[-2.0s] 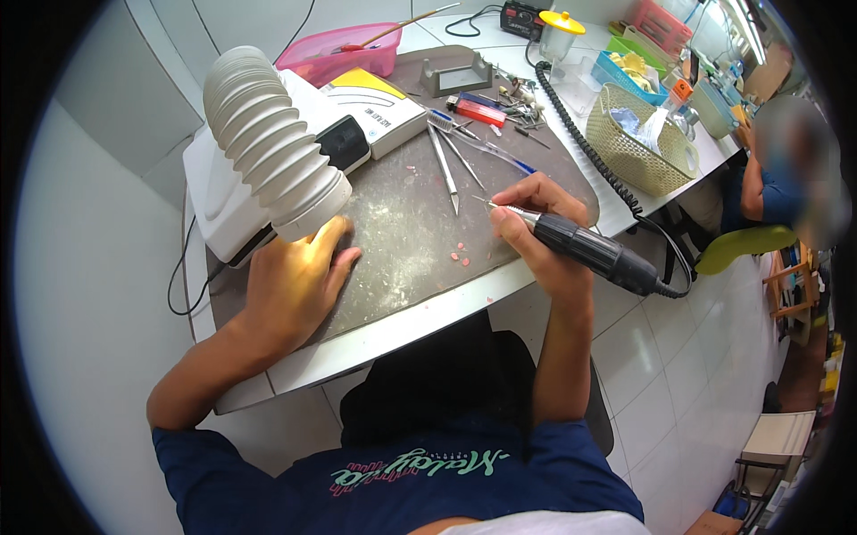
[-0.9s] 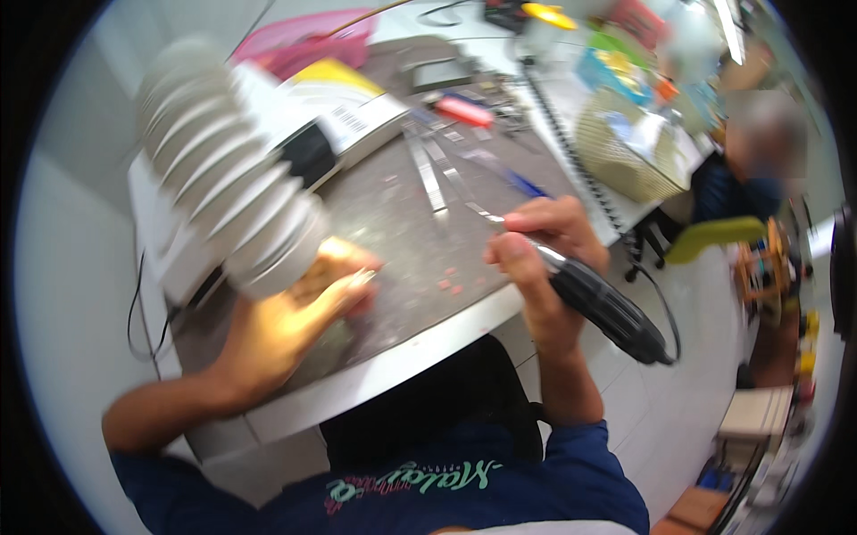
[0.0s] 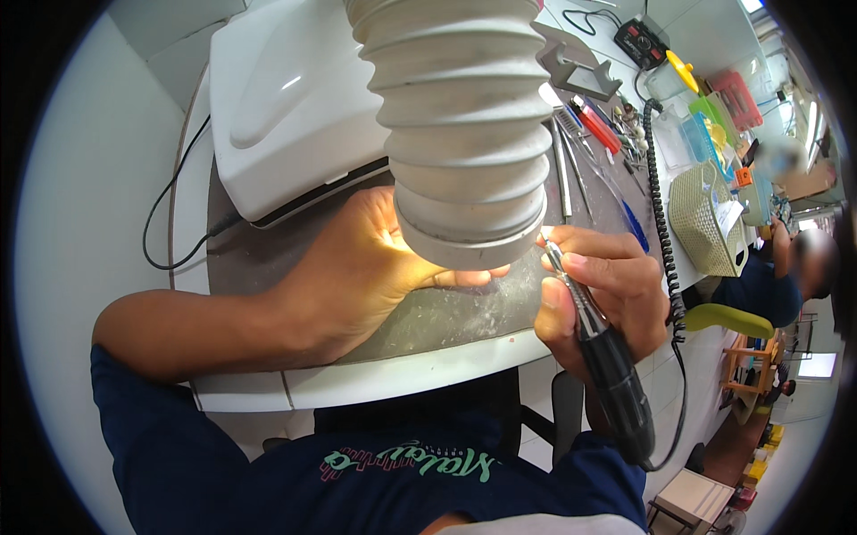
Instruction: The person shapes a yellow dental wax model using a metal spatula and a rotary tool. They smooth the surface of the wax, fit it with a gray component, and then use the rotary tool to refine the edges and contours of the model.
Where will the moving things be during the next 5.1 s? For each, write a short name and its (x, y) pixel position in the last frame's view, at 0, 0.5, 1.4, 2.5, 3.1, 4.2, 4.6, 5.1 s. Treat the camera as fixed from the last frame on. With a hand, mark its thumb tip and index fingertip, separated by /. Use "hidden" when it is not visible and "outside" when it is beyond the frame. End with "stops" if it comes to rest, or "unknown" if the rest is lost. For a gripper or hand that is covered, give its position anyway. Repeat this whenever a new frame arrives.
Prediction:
black rotary handpiece: (609, 364) (589, 369) stops
left hand: (499, 279)/(500, 232) (502, 280)/(504, 233) (492, 265)/(501, 236) (495, 270)/(500, 221) (499, 269)/(503, 227) (486, 248)/(501, 228) (485, 246)/(500, 227) (493, 278)/(502, 224)
right hand: (534, 281)/(573, 265) (523, 284)/(549, 266) (511, 282)/(536, 268) (519, 283)/(551, 269) (509, 286)/(540, 272) stops

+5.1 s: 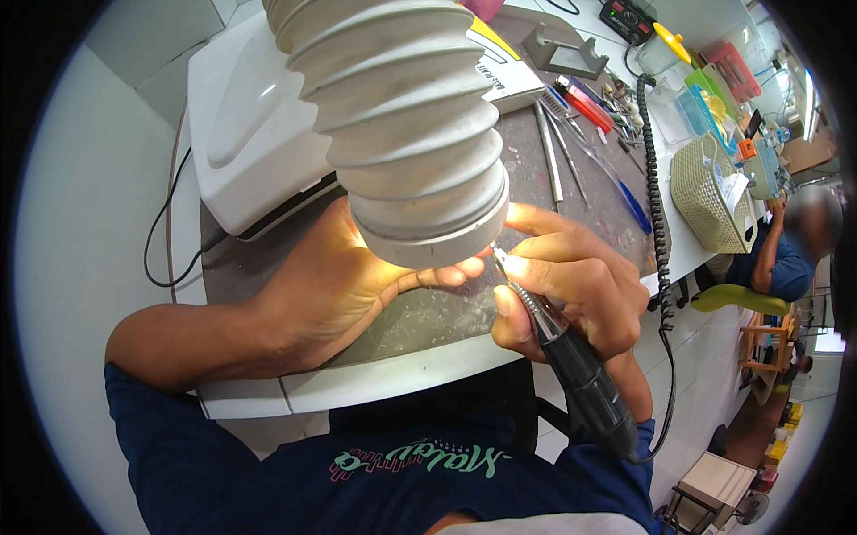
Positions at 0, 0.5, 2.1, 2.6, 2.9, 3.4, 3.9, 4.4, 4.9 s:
left hand: (468, 274)/(478, 217) (462, 241)/(481, 217) (467, 245)/(481, 221) (463, 245)/(481, 218) (466, 247)/(482, 220) (465, 242)/(479, 217) (468, 243)/(484, 218) stops

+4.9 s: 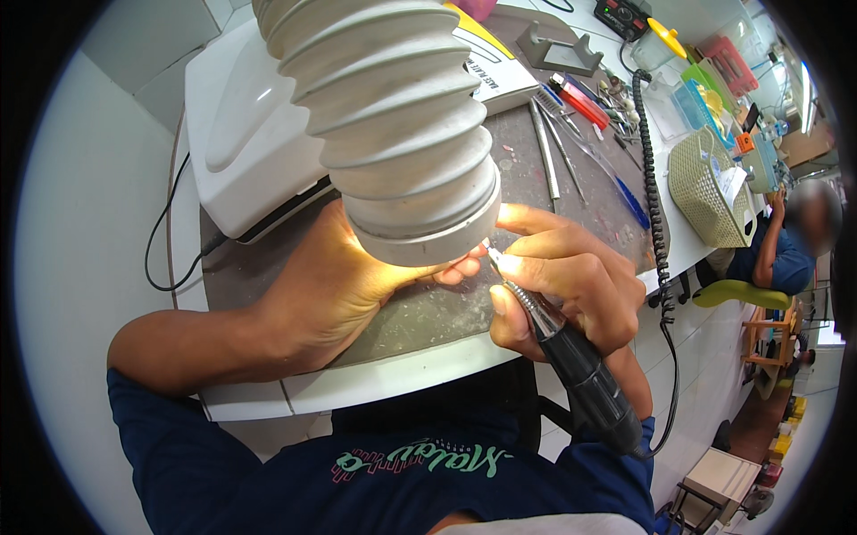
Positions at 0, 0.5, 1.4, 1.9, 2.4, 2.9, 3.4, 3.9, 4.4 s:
black rotary handpiece: (573, 358) (575, 360) (575, 357) (576, 361) (573, 365) (548, 366) (545, 362) (580, 362) (577, 357)
small tooth-shaped dental piece: hidden hidden hidden hidden (457, 234) (430, 232) (433, 228) (474, 233) (484, 242)
left hand: (467, 247)/(481, 223) (463, 253)/(476, 223) (463, 251)/(475, 229) (463, 250)/(479, 226) (445, 245)/(456, 220) (421, 233)/(428, 208) (424, 231)/(430, 208) (450, 233)/(465, 212) (462, 243)/(476, 222)
right hand: (492, 280)/(513, 268) (492, 280)/(515, 268) (491, 282)/(513, 270) (492, 283)/(514, 271) (488, 286)/(516, 277) (475, 294)/(520, 281) (482, 282)/(504, 275) (496, 278)/(519, 268) (496, 277)/(518, 265)

